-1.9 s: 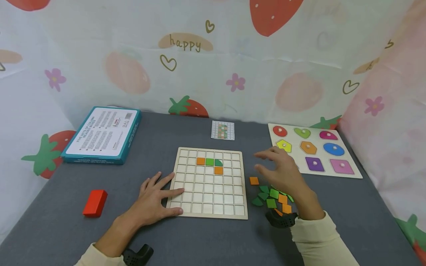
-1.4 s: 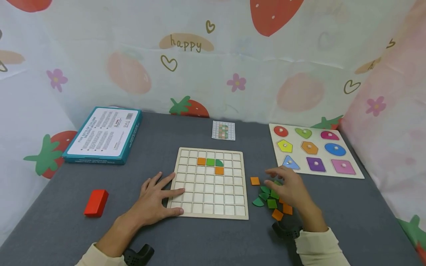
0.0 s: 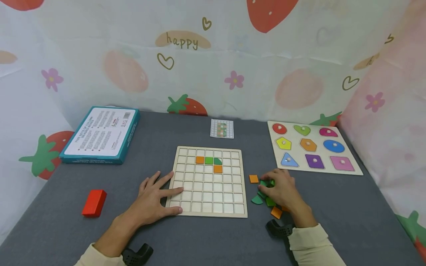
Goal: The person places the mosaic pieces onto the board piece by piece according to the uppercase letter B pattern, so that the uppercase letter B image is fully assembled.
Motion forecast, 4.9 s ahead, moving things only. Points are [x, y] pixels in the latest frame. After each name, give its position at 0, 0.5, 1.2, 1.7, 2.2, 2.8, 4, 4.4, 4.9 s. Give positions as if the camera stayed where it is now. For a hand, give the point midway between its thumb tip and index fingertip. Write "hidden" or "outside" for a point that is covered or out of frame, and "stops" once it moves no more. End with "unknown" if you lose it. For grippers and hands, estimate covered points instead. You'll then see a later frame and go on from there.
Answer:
dark green quarter-circle tile: [263, 184] [261, 178] [242, 168] [225, 169] [219, 175] [218, 177] stops
right hand: [254, 179] [253, 175] [234, 167] [218, 167] [213, 173] [212, 174] [246, 163] [264, 165] [268, 170]

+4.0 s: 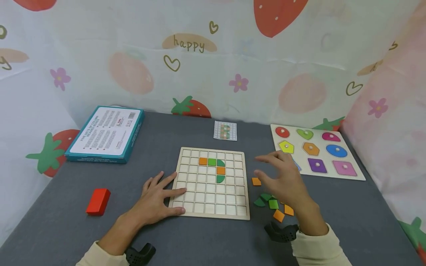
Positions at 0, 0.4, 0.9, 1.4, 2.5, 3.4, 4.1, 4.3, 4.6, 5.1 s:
light green square tile: [278, 185] [278, 185] [278, 185] [278, 185] [281, 173] [250, 167] [220, 170] [216, 171] [213, 175] [212, 177]
right hand: [250, 165] [268, 167] [271, 172] [270, 179] [272, 172] [242, 167] [215, 168] [211, 170] [208, 172] [207, 174]

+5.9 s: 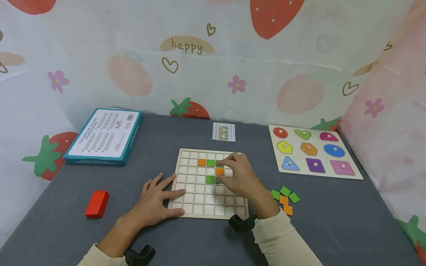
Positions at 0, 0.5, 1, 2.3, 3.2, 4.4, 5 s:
right hand: [213, 169] [233, 167] [253, 170] [255, 177] [252, 178] [254, 179] [263, 187]

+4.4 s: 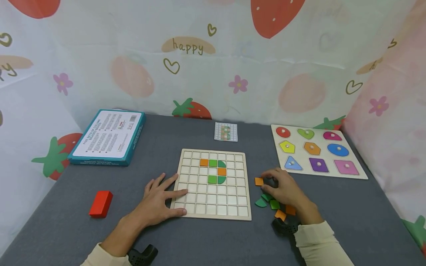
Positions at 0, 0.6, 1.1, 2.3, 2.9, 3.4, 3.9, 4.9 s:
light green square tile: hidden [276, 194] [276, 190] [243, 163] [222, 161] [209, 165] [203, 169] [203, 171]
right hand: [256, 179] [266, 187] [267, 186] [237, 163] [218, 160] [205, 163] [200, 167] [211, 161]

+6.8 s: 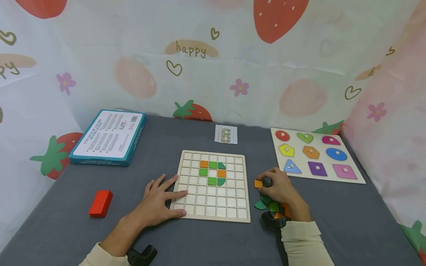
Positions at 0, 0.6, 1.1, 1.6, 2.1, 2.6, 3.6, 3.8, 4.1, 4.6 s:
orange square tile: [258, 184] [257, 176] [252, 171] [231, 167] [219, 167] [210, 167] [203, 177] stops
right hand: [253, 180] [252, 174] [246, 170] [227, 167] [215, 166] [207, 167] [200, 175] [201, 176] [200, 176] [203, 171]

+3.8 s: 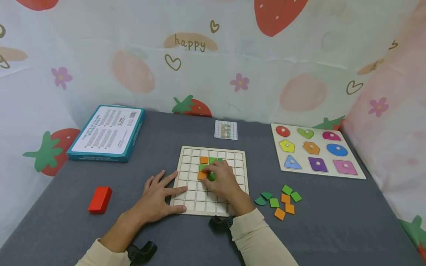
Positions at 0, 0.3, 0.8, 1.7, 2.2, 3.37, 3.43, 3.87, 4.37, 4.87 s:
light green square tile: [296, 197] [296, 197] [296, 197] [296, 197] [296, 197] [296, 197] [296, 198] [298, 191] [292, 188] [275, 183]
right hand: [200, 172] [200, 172] [203, 167] [249, 166] [277, 173] [286, 192] [286, 192] [288, 189] [282, 185] [266, 181]

